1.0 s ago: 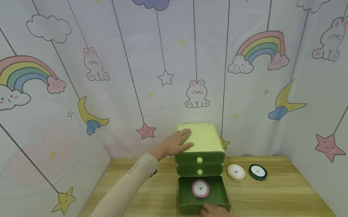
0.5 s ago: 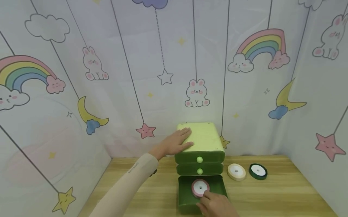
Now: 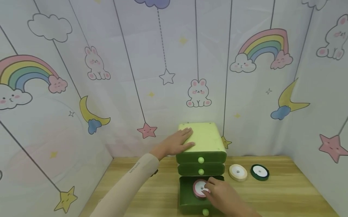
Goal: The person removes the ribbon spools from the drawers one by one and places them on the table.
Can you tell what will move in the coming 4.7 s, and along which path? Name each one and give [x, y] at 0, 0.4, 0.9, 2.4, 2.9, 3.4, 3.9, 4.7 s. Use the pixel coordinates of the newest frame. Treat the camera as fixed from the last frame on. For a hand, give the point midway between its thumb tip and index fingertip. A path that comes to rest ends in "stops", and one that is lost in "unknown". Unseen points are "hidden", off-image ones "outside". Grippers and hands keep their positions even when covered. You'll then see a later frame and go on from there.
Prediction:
pink ribbon spool: [201, 189] [202, 189] [200, 189] [199, 190] [198, 190] [200, 192] [202, 192] [212, 188]

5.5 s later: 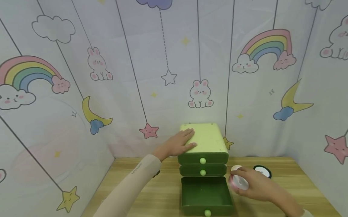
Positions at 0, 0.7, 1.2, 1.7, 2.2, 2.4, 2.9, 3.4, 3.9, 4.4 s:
pink ribbon spool: [239, 183] [253, 193] [257, 195] [258, 194] [258, 193] [259, 194] [264, 196] stops
right hand: [227, 181] [242, 190] [247, 193] [249, 193] [249, 192] [249, 191] [240, 190] [220, 200] [211, 207] [203, 216]

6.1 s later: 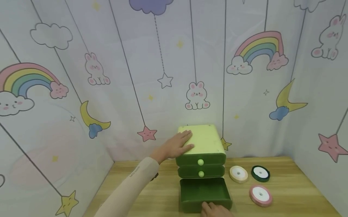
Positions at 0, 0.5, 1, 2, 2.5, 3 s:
dark green drawer with light green knob: [205, 196] [204, 193] [203, 190] [202, 185] stops
right hand: outside [198, 211] [199, 199] [200, 188] stops

